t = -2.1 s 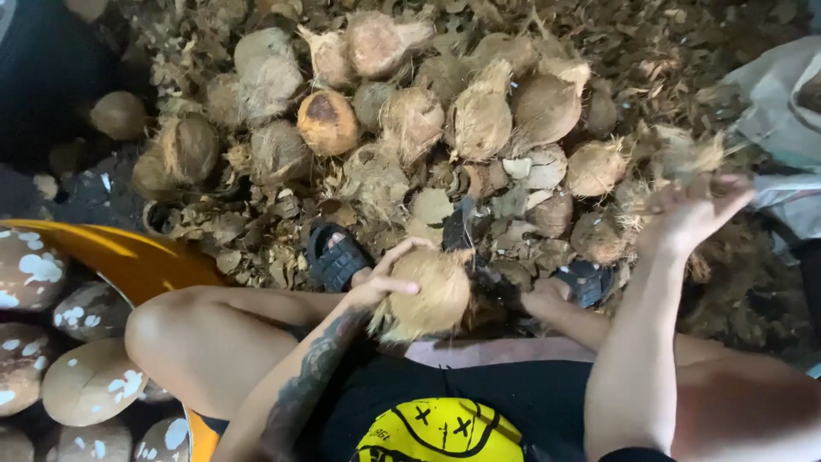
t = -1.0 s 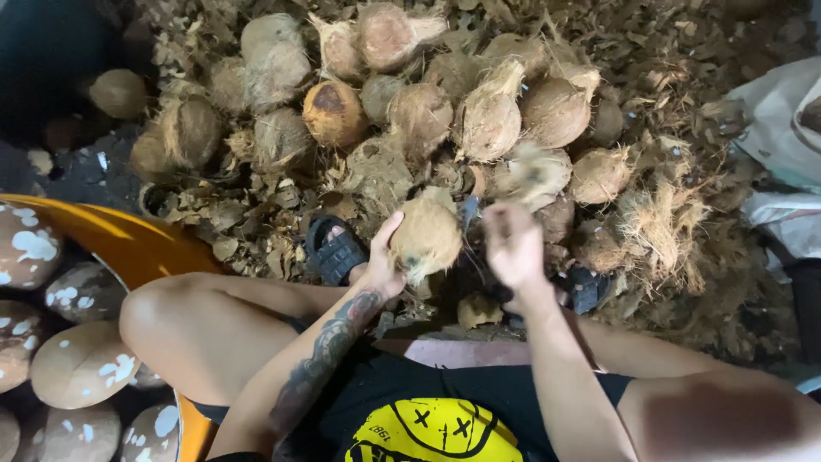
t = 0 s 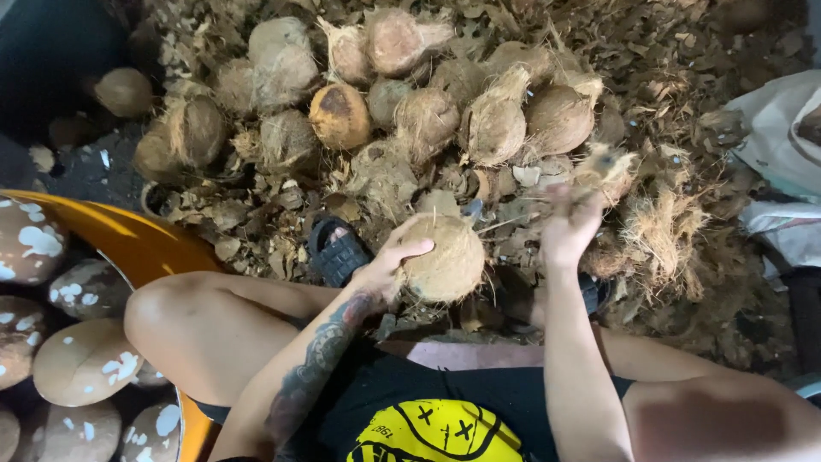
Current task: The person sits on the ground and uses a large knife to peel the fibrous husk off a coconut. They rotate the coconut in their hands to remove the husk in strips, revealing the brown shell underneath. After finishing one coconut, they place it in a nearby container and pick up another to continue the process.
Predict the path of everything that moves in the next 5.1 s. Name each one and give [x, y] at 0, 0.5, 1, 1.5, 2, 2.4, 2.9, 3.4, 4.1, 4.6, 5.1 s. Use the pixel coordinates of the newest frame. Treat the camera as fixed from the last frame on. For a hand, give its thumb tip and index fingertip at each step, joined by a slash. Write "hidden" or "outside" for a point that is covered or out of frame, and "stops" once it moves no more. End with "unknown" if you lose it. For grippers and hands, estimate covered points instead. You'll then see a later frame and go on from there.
coconut: [441, 258] [413, 244] [424, 267] [397, 231] [395, 233] [395, 231] [397, 227] [396, 224] [397, 224] [397, 223] [402, 229]
large curved knife: [480, 228] [480, 228] [480, 228] [480, 228] [480, 228] [474, 244] [573, 241] [482, 275] [458, 271] [465, 273] [461, 267]
left hand: [429, 242]/[436, 210] [374, 207]/[421, 217] [426, 229]/[431, 224] [401, 225]/[410, 218] [355, 200]/[398, 204] [357, 199]/[397, 202] [371, 199]/[396, 202] [367, 200]/[400, 196] [373, 200]/[393, 201] [371, 200]/[392, 202] [380, 205]/[399, 207]
right hand: [560, 187]/[564, 193] [637, 175]/[649, 173] [426, 241]/[431, 237] [663, 188]/[678, 189] [556, 244]/[566, 227] [486, 292]/[490, 266] [495, 316]/[502, 316] [450, 340]/[453, 311] [452, 322]/[459, 324] [449, 321]/[452, 301] [443, 324]/[453, 302]

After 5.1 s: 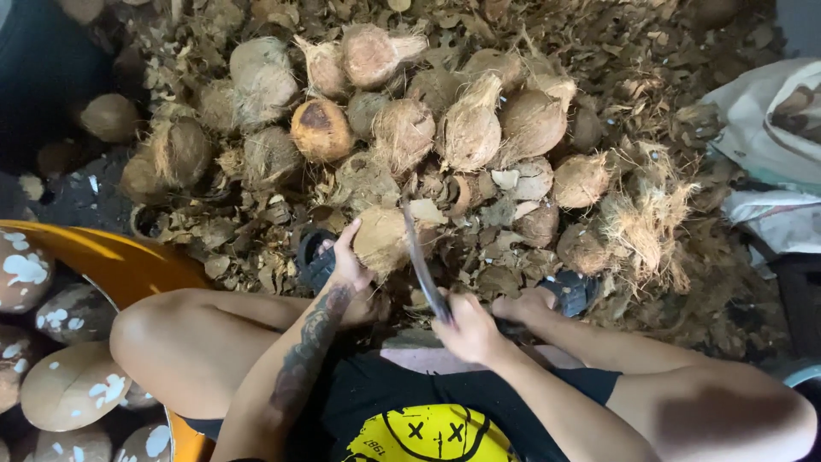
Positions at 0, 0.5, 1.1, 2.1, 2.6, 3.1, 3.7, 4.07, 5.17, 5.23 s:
large curved knife: [425, 273] [507, 319] [442, 270] [512, 327] [475, 276] [417, 279] [455, 293] [556, 382] [426, 281] [431, 286]
left hand: [359, 218]/[379, 218] [353, 222]/[381, 222] [344, 213]/[363, 210] [352, 220]/[372, 218] [347, 219]/[371, 215] [350, 217]/[373, 213] [346, 216]/[369, 212] stops
right hand: [429, 330]/[438, 309] [446, 341]/[459, 346] [433, 313]/[443, 334] [430, 313]/[440, 333] [436, 337]/[438, 343] [434, 334]/[443, 334] [445, 318]/[450, 339] [456, 337]/[466, 324] [449, 339]/[454, 341] [436, 333]/[445, 344]

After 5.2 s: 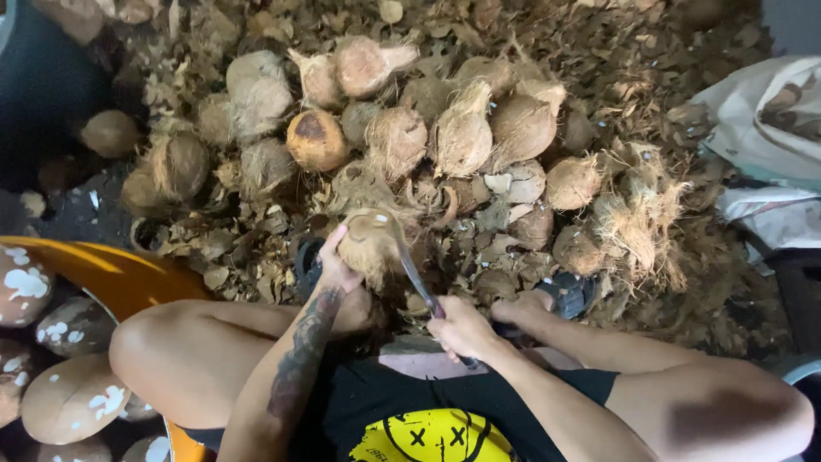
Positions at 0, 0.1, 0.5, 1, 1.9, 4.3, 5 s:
large curved knife: [418, 282] [425, 287] [496, 279] [436, 283] [414, 287] [426, 293] [403, 289]
left hand: [346, 230]/[361, 216] [343, 226]/[363, 215] [337, 231]/[378, 230] [331, 226]/[358, 218] [338, 230]/[368, 223] [328, 229]/[361, 216] [338, 233]/[361, 221]
right hand: [446, 341]/[452, 343] [434, 336]/[443, 347] [444, 351]/[456, 345] [441, 334]/[440, 334] [423, 326]/[425, 327] [428, 321]/[427, 324] [423, 340]/[423, 340]

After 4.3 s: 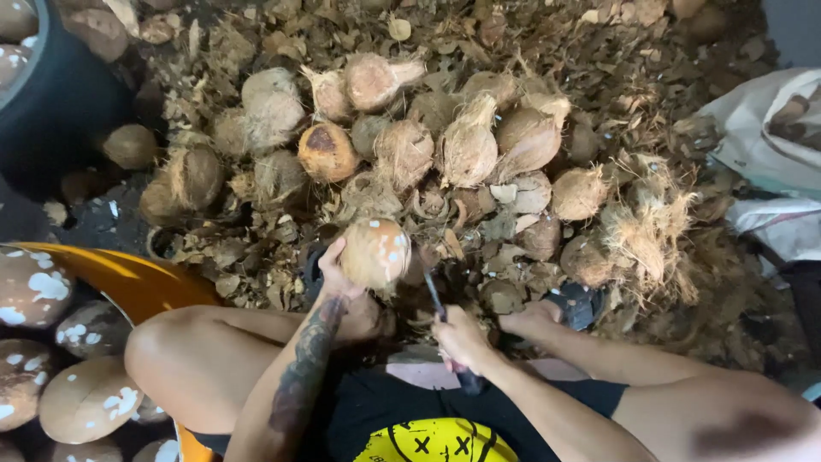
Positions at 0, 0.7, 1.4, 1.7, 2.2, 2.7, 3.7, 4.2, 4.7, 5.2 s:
large curved knife: [436, 299] [414, 294] [461, 289] [445, 302] [419, 289] [445, 300] [470, 334] [442, 280] [499, 271] [424, 281]
left hand: [341, 235]/[373, 223] [351, 239]/[373, 227] [352, 233]/[383, 237] [351, 236]/[384, 232] [343, 228]/[371, 226] [349, 233]/[375, 229] [359, 228]/[376, 224] [352, 224]/[377, 223] [339, 231]/[385, 218] [360, 224]/[388, 223]
right hand: [439, 327]/[437, 330] [433, 345]/[434, 344] [438, 345]/[444, 347] [444, 333]/[445, 334] [435, 343]/[440, 340] [440, 333]/[442, 335] [434, 359]/[442, 349] [438, 338]/[445, 333] [459, 330]/[469, 326] [440, 331]/[438, 325]

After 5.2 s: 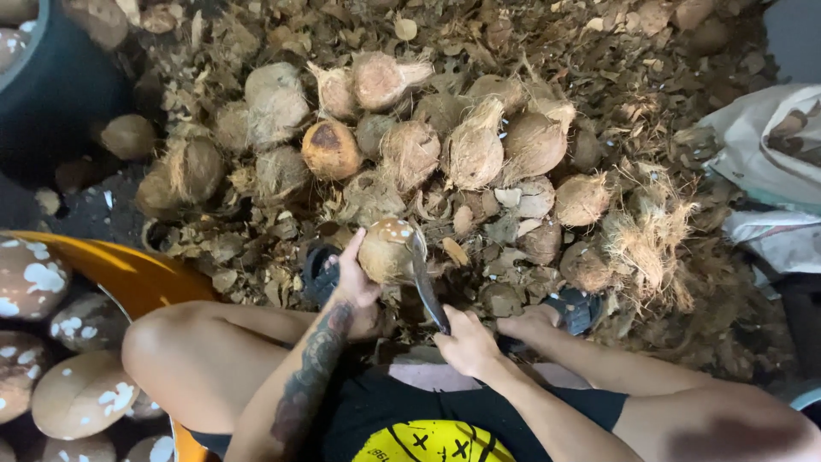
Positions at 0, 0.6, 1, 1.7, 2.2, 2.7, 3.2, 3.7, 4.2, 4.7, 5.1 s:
coconut: [390, 250] [386, 254] [387, 251] [378, 250] [388, 267] [383, 255] [378, 255] [387, 264] [379, 248] stops
large curved knife: [426, 286] [440, 314] [455, 301] [443, 290] [462, 298] [434, 296] [514, 394] [486, 292] [420, 291] [526, 373] [429, 303]
left hand: [364, 227]/[391, 226] [364, 248]/[386, 219] [358, 228]/[392, 226] [340, 229]/[385, 223] [371, 233]/[390, 230] [359, 237]/[383, 229] [347, 236]/[377, 226] [361, 239]/[386, 237] [348, 232]/[387, 228] [354, 233]/[386, 228] [347, 228]/[381, 228]
right hand: [441, 336]/[438, 330] [424, 381]/[430, 369] [449, 324]/[448, 327] [455, 336]/[454, 336] [461, 336]/[463, 342] [441, 334]/[442, 336] [436, 365]/[460, 401] [455, 337]/[464, 344] [443, 339]/[443, 325] [453, 336]/[464, 368] [444, 352]/[441, 355]

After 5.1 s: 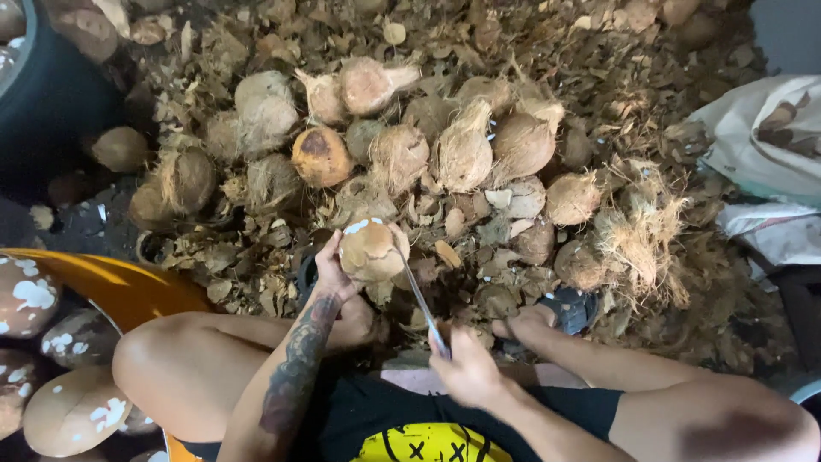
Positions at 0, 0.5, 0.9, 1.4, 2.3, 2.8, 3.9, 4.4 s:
large curved knife: [422, 302] [431, 294] [414, 292] [412, 285] [453, 330] [454, 287] [421, 286] [424, 285]
right hand: [438, 351]/[435, 353] [433, 331]/[433, 331] [422, 328]/[419, 329] [427, 328]/[419, 323] [425, 360]/[432, 355] [447, 332]/[448, 343] [428, 332]/[429, 332] [433, 327]/[433, 329]

